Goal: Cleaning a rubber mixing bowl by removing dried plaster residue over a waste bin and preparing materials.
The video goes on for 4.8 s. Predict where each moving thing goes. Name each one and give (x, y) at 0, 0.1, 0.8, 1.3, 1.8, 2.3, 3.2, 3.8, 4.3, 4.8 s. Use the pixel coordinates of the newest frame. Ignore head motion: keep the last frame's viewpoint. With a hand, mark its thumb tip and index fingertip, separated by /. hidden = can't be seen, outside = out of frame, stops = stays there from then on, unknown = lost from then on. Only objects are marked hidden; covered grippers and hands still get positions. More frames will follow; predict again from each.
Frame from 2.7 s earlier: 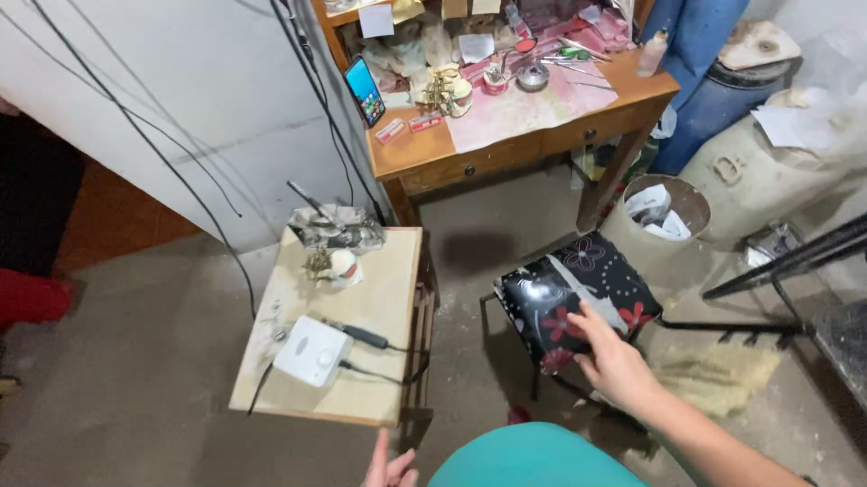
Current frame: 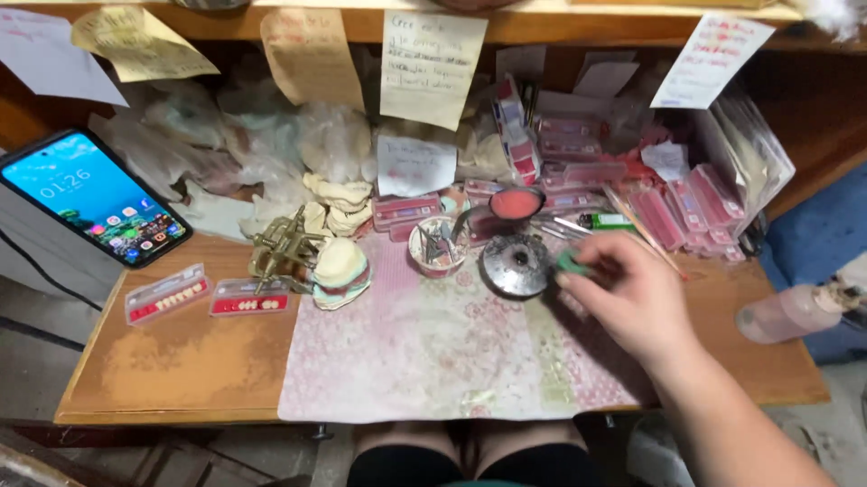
green burner cap: (572, 262) (535, 241) (531, 235) stops
pink floral paper mat: (467, 338) (467, 338) (467, 338) (467, 338) (467, 338) (467, 338) (497, 330) (504, 336) (504, 336) (511, 319)
right hand: (563, 276)/(580, 259) (536, 258)/(552, 246) (522, 291)/(567, 237) (358, 443)/(356, 352) (517, 402)/(570, 334) (741, 401)/(748, 401) (577, 335)/(579, 270) (491, 463)/(475, 363) (625, 424)/(664, 359) outside

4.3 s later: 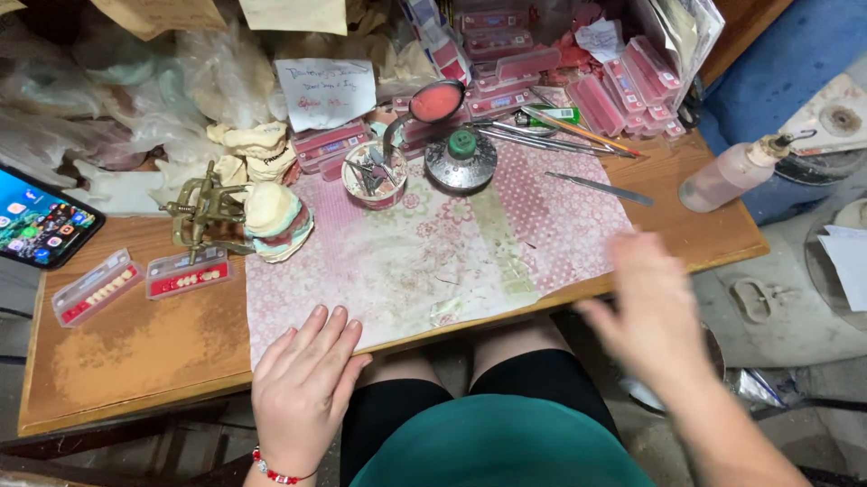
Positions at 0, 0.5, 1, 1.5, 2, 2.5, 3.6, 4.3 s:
pink floral paper mat: (433, 250) (447, 222) (453, 215) (451, 238) stops
yellow mug with brown rim: hidden hidden hidden hidden outside outside (200, 264) (458, 272)
round dark red lid: hidden hidden hidden hidden hidden hidden (138, 252) (578, 205)
left hand: (367, 355)/(357, 328) (335, 300)/(333, 294) (313, 290)/(311, 285) (366, 367)/(360, 346) (354, 396)/(347, 380) (99, 323)/(80, 285) (245, 296)/(25, 219) (466, 293)/(440, 227)
right hand: (580, 309)/(610, 242) (459, 423)/(435, 399) (387, 350)/(405, 285) (738, 302)/(762, 343) (706, 265)/(731, 300) (535, 252)/(520, 262) (341, 405)/(310, 296) (548, 211)/(566, 174)

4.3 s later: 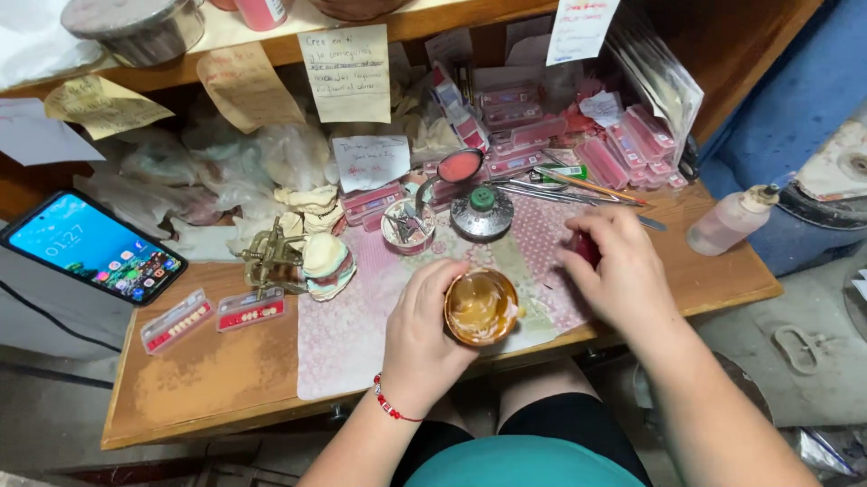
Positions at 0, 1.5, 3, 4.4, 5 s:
yellow mug with brown rim: (480, 307) (838, 390) (787, 372) (800, 375) (812, 380)
left hand: (486, 325)/(463, 267) outside/(850, 348) (833, 394)/(857, 342) (811, 323)/(806, 351) (816, 326)/(820, 362)
right hand: (559, 255)/(572, 223) (830, 409)/(830, 388) (805, 394)/(799, 384) (855, 367)/(850, 349) (859, 384)/(862, 361)

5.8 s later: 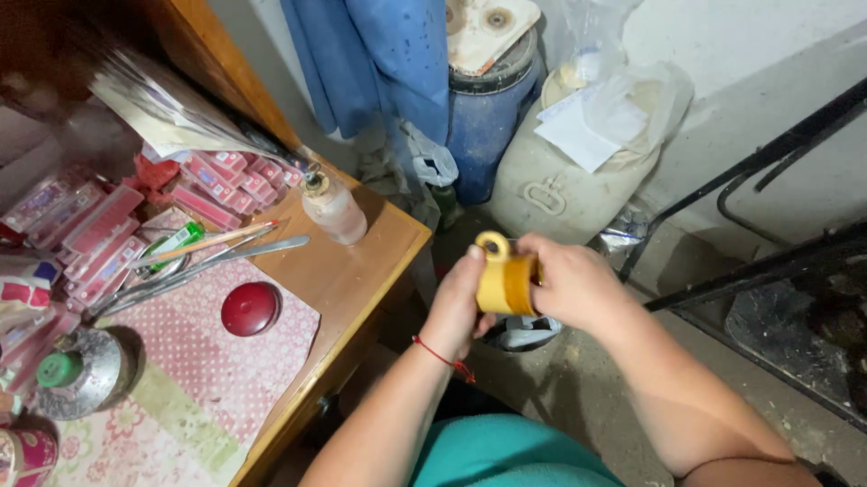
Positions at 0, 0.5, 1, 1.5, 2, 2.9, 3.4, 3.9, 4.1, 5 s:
left hand: (476, 249)/(497, 263) (459, 250)/(491, 245) (471, 265)/(485, 253) (480, 257)/(491, 261) (479, 255)/(489, 259) (474, 255)/(482, 258) (492, 269)/(489, 253) (487, 275)/(486, 259) (479, 273)/(480, 259) (474, 272)/(478, 259)
right hand: (518, 285)/(516, 253) (530, 284)/(525, 249) (527, 293)/(520, 266) (535, 276)/(530, 264) (534, 278)/(535, 266) (544, 271)/(539, 266) (528, 289)/(528, 266) (526, 289)/(523, 270) (562, 272)/(549, 269) (530, 279)/(526, 272)

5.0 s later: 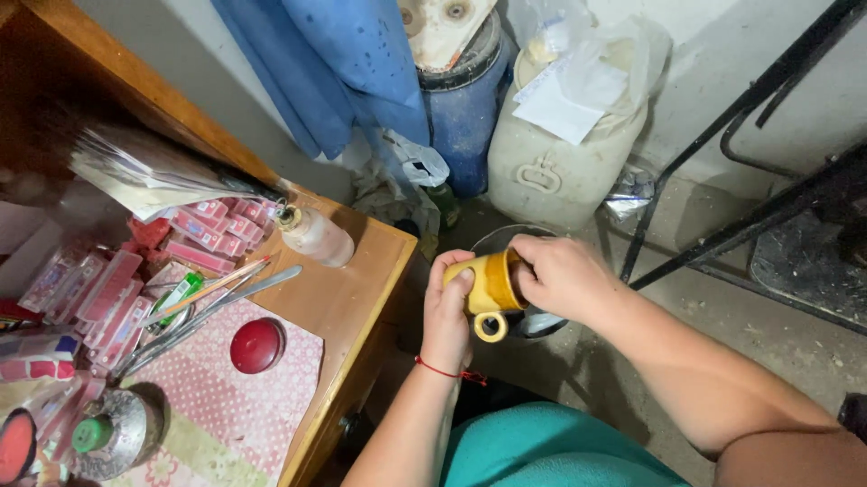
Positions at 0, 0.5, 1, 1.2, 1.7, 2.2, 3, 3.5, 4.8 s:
yellow mug with brown rim: (486, 283) (494, 290) (491, 284) (484, 280) (507, 296) (481, 299) (499, 319) (520, 324) (474, 262)
left hand: (465, 272)/(467, 258) (469, 259)/(483, 261) (478, 267)/(477, 254) (460, 268)/(459, 256) (520, 294)/(487, 279) (437, 270)/(470, 261) (503, 330)/(483, 293) (498, 282)/(515, 304) (492, 291)/(449, 252)
right hand: (522, 268)/(518, 263) (516, 278)/(505, 259) (526, 279)/(509, 250) (538, 269)/(528, 256) (523, 289)/(513, 264) (540, 236)/(538, 230) (512, 341)/(501, 348) (527, 361)/(496, 337) (571, 246)/(570, 208)

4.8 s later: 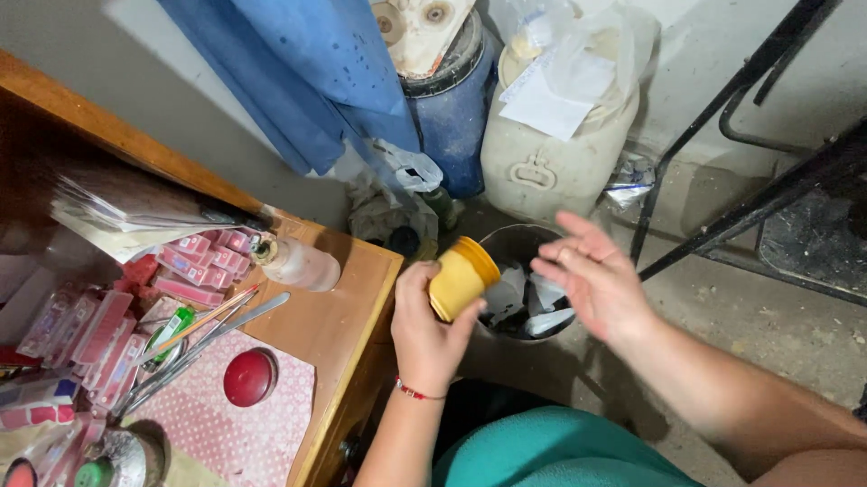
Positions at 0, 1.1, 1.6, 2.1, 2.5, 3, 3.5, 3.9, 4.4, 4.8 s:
yellow mug with brown rim: (462, 277) (477, 313) (490, 321) (498, 316) (498, 316) (498, 314) (469, 305) (464, 310) (484, 312) (491, 316)
left hand: (482, 305)/(435, 269) (457, 311)/(453, 279) (483, 328)/(464, 298) (491, 319)/(470, 293) (489, 315)/(471, 292) (490, 314)/(472, 291) (441, 297)/(440, 281) (417, 296)/(436, 277) (478, 319)/(458, 287) (492, 326)/(468, 294)
right hand: (560, 253)/(556, 214) (495, 307)/(489, 272) (496, 312)/(493, 287) (495, 313)/(501, 290) (496, 316)/(503, 289) (498, 315)/(507, 293) (531, 274)/(521, 264) (505, 295)/(500, 289) (504, 317)/(489, 276) (498, 321)/(486, 283)

